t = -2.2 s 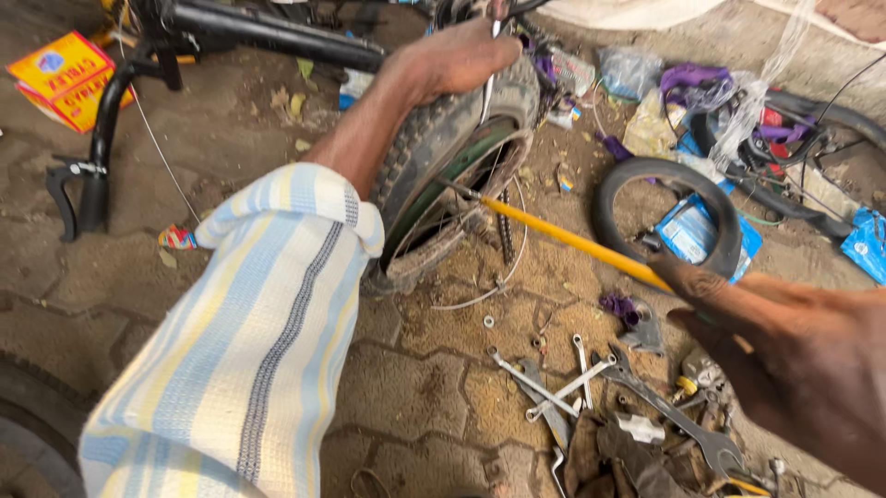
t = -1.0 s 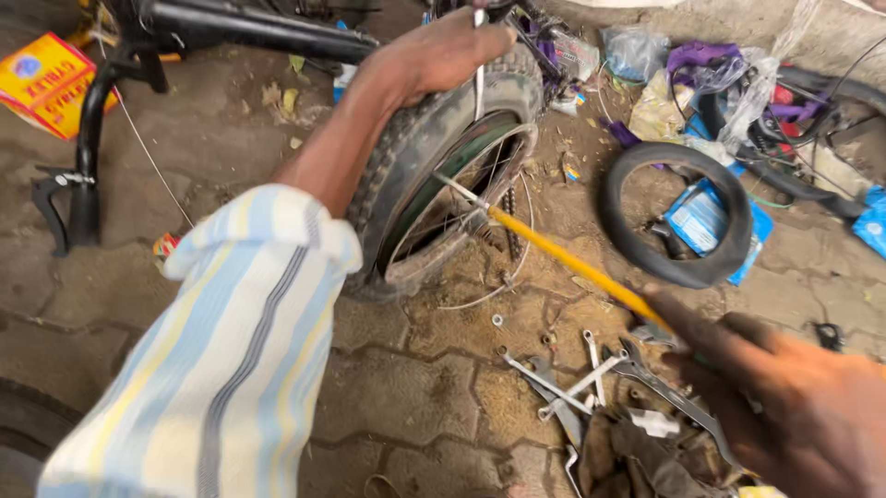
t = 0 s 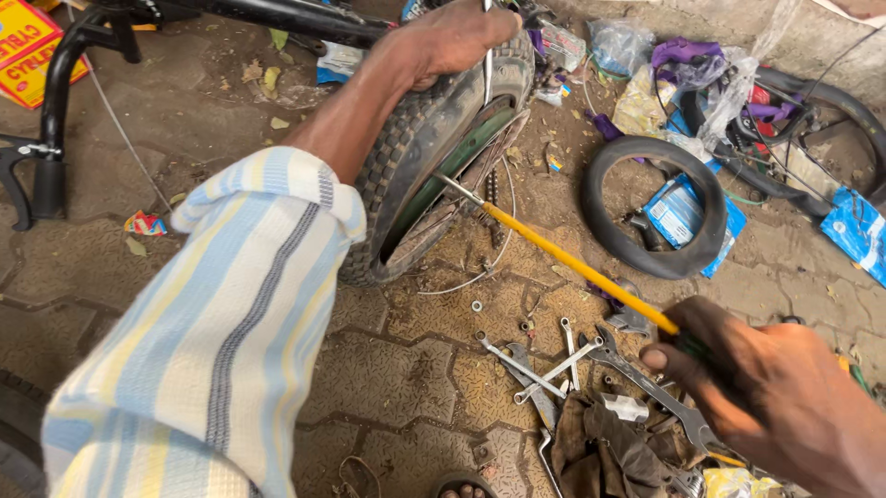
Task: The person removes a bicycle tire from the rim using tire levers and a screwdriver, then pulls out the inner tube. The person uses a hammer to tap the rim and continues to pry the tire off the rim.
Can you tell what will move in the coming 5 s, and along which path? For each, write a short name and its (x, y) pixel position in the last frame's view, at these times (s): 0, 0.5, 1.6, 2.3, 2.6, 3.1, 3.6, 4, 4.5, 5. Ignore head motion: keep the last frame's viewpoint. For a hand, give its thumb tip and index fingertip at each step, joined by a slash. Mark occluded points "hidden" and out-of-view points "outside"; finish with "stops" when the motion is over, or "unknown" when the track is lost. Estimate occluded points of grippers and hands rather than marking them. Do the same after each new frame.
knobby black bicycle tire: (429, 152) (426, 148) (429, 151) (423, 157) (437, 161) (445, 165) (425, 155) (419, 150) (415, 166) (404, 161)
green spoked wheel rim: (454, 187) (444, 184) (460, 175) (459, 178) (476, 184) (481, 189) (465, 177) (448, 179) (440, 199) (434, 199)
long yellow screwdriver with green handle: (588, 274) (522, 283) (547, 284) (565, 296) (579, 314) (557, 332) (528, 327) (482, 343) (604, 304) (663, 238)
metal tire lever with reddish handle: (487, 41) (462, 37) (475, 42) (465, 24) (490, 22) (513, 41) (470, 30) (463, 25) (456, 40) (427, 46)
left hand: (500, 27)/(476, 47) (489, 22)/(472, 45) (480, 7)/(469, 31) (490, 20)/(476, 11) (521, 34)/(501, 41) (537, 57)/(515, 30) (502, 32)/(496, 14) (492, 28)/outside (495, 60)/(467, 56) (485, 80)/(467, 58)
right hand: (655, 362)/(668, 344) (568, 361)/(589, 371) (681, 404)/(620, 334) (634, 372)/(637, 354) (639, 379)/(642, 383) (626, 414)/(627, 406) (575, 411)/(578, 389) (528, 439)/(534, 421) (673, 424)/(667, 383) (716, 316)/(713, 268)

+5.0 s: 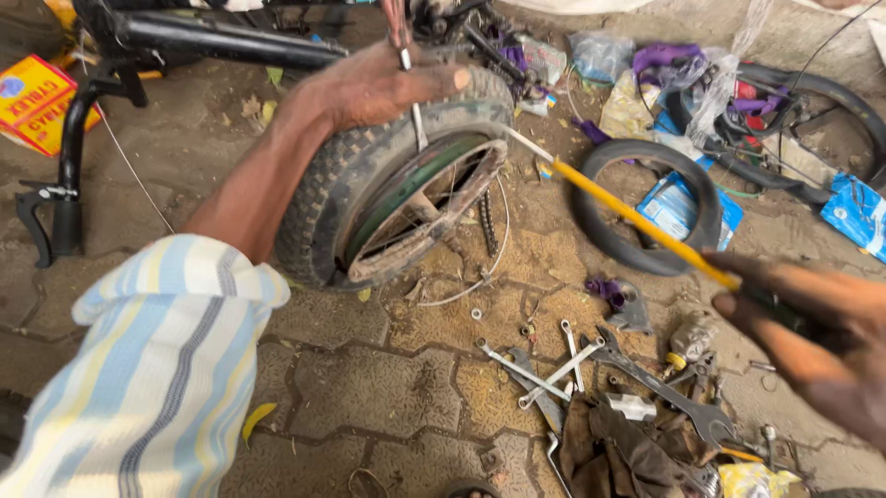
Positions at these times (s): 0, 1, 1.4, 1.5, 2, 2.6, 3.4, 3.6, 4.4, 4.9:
knobby black bicycle tire: (392, 173) (399, 156) (411, 155) (410, 159) (411, 161) (409, 165) (427, 184) (426, 184) (417, 177) (425, 178)
green spoked wheel rim: (424, 208) (405, 193) (417, 195) (415, 194) (414, 195) (409, 193) (416, 211) (416, 211) (411, 204) (419, 210)
long yellow screwdriver with green handle: (651, 230) (603, 229) (616, 235) (623, 233) (636, 223) (510, 247) (590, 285) (626, 273) (531, 303) (471, 351)
metal tire lever with reddish handle: (406, 62) (384, 39) (423, 40) (429, 41) (423, 40) (405, 24) (406, 62) (401, 63) (393, 55) (425, 56)
left hand: (461, 89)/(447, 72) (449, 54)/(414, 43) (448, 32)/(429, 35) (448, 31)/(429, 35) (442, 40)/(421, 51) (410, 34)/(395, 65) (422, 70)/(395, 113) (420, 71)/(391, 116) (406, 54)/(390, 101) (441, 60)/(415, 87)
right hand: (711, 303)/(703, 255) (682, 262)/(650, 282) (671, 303)/(662, 265) (685, 295)/(676, 273) (690, 281)/(677, 250) (508, 339)/(505, 335) (638, 366)/(634, 345) (670, 327)/(665, 323) (541, 381)/(532, 386) (442, 236)/(473, 188)

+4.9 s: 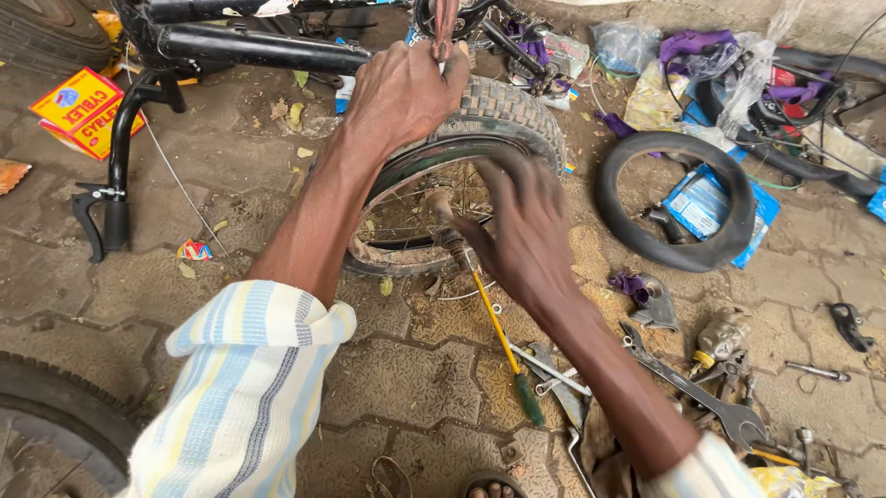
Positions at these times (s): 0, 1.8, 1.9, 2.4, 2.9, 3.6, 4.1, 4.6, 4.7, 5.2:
knobby black bicycle tire: (443, 173) hidden (425, 166) (432, 179) (442, 186) (723, 203) (642, 101) (569, 130) stops
green spoked wheel rim: (438, 205) (464, 309) (471, 320) (398, 361) (415, 314) (415, 314) (415, 314) (415, 314) (415, 314) (401, 301)
long yellow screwdriver with green handle: (501, 339) (501, 339) (501, 339) (501, 339) (501, 339) (501, 339) (501, 339) (501, 339) (501, 339) (506, 390)
metal tire lever with reddish handle: (443, 53) hidden (367, 66) (379, 86) (414, 91) (322, 134) (556, 308) (593, 321) stops
right hand: (459, 230)/(489, 181) (512, 283)/(503, 274) (528, 291)/(510, 271) (358, 358)/(328, 326) (378, 299)/(367, 269) (800, 301)/(833, 289) (642, 79)/(722, 65) (556, 220)/(552, 221) (505, 311)/(504, 293) (546, 426)/(538, 412)

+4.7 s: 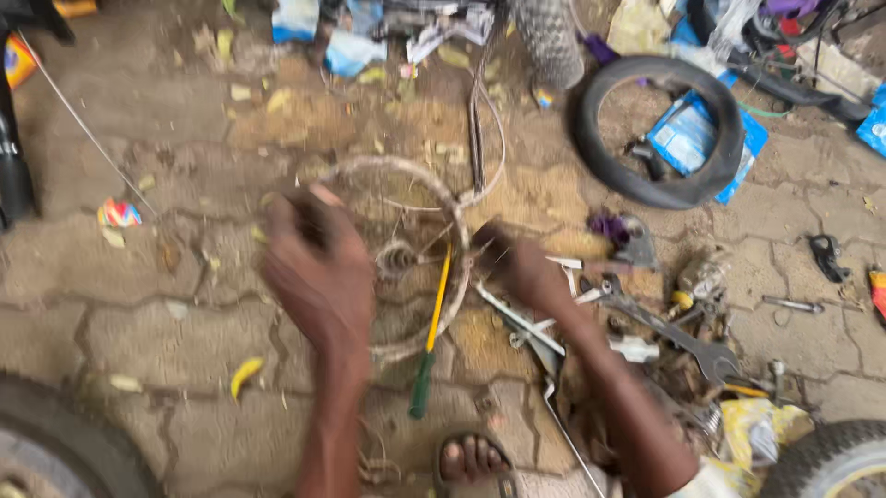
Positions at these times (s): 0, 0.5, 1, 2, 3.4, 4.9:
green spoked wheel rim: (377, 256) (356, 250) (356, 195) (370, 193) (390, 202) (334, 202)
long yellow screwdriver with green handle: (436, 315) (475, 348) (474, 344) (473, 336) stops
dark brown rag: (595, 408) (595, 408) (595, 408) (595, 408) (595, 408) (622, 421)
left hand: (330, 213)/(328, 206) (306, 234)/(297, 213) (346, 157)/(319, 159) (368, 135)/(347, 133) (340, 200)/(345, 203) (321, 150)/(295, 133)
right hand: (477, 260)/(476, 241) (523, 376)/(515, 361) (459, 238)/(467, 214) (643, 75)/(633, 89) (433, 209)/(431, 206) (595, 417)/(611, 386)

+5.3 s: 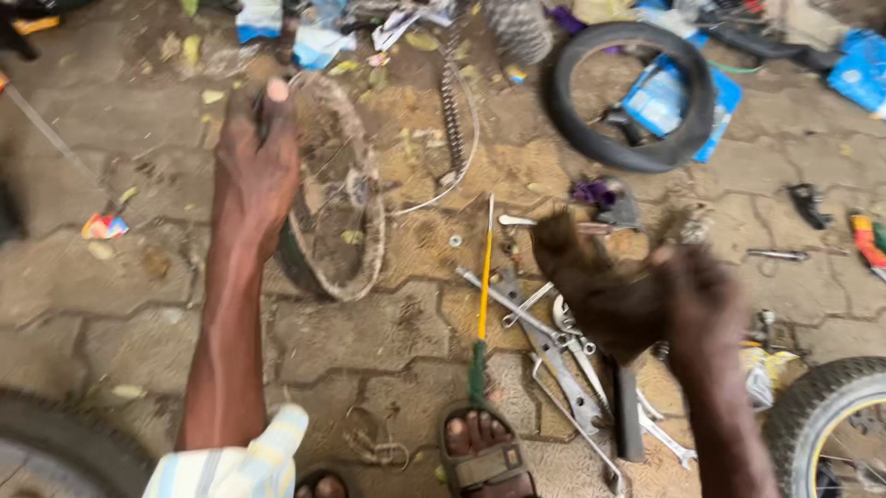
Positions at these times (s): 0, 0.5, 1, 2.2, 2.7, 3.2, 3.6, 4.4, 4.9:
green spoked wheel rim: (325, 187) (332, 185) (335, 201) (342, 205) (337, 201) (332, 197) (329, 182) (350, 191) (355, 183)
dark brown rag: (609, 290) (493, 212) (395, 223) hidden (486, 364) stops
hammer with black handle: (627, 401) (627, 401) (627, 401) (627, 401) (622, 389) outside (683, 475) (678, 424) (678, 424)
silver slip-joint pliers: (579, 349) (579, 349) (579, 349) (579, 349) (579, 349) (579, 349) (565, 376) (565, 332) (565, 332)
flat metal file: hidden hidden hidden hidden hidden hidden (607, 351) (529, 257) (424, 219)
left hand: (283, 94)/(279, 111) (316, 99)/(301, 110) (325, 108)/(326, 110) (322, 138)/(312, 144) unknown
right hand: (668, 258)/(659, 259) (478, 200)/(478, 150) (399, 186)/(406, 190) unknown

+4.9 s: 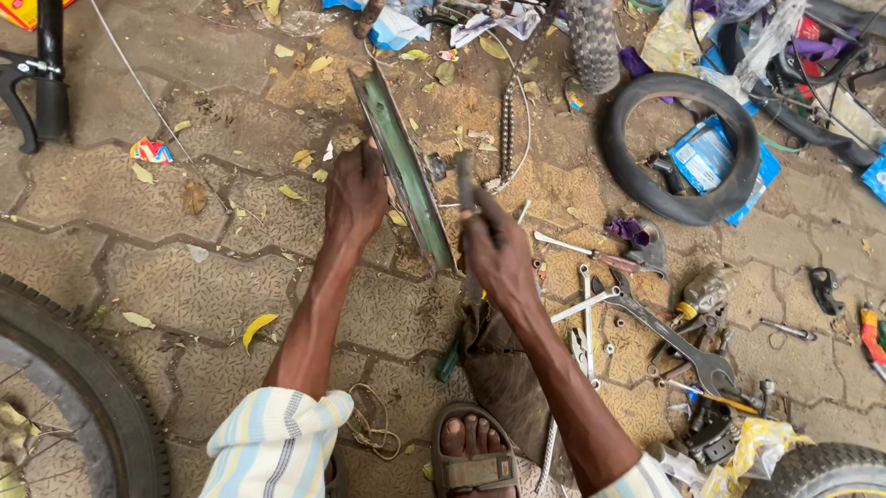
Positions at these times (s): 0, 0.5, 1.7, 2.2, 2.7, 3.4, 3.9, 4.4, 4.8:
green spoked wheel rim: (403, 169) (412, 169) (407, 166) (392, 167) (382, 171) (415, 150) (413, 144) (407, 145) (379, 166)
flat metal file: (468, 219) (466, 214) (480, 225) (459, 242) (471, 243) (466, 267) (461, 256) (463, 267) (443, 186)
left hand: (367, 146)/(379, 165) (369, 151)/(365, 186) (373, 138)/(368, 183) (351, 151)/(360, 163) (362, 181)/(329, 152) (376, 114)/(380, 131) (380, 103)/(379, 135) (374, 104)/(373, 130) (356, 143)/(368, 159)
right hand: (470, 215)/(471, 191) (469, 218)/(474, 201) (487, 204)/(488, 200) (465, 210)/(462, 214) (471, 223)/(468, 227) (470, 236)/(463, 249) (462, 227)/(459, 232) (469, 228)/(465, 237) (446, 193)/(437, 185)

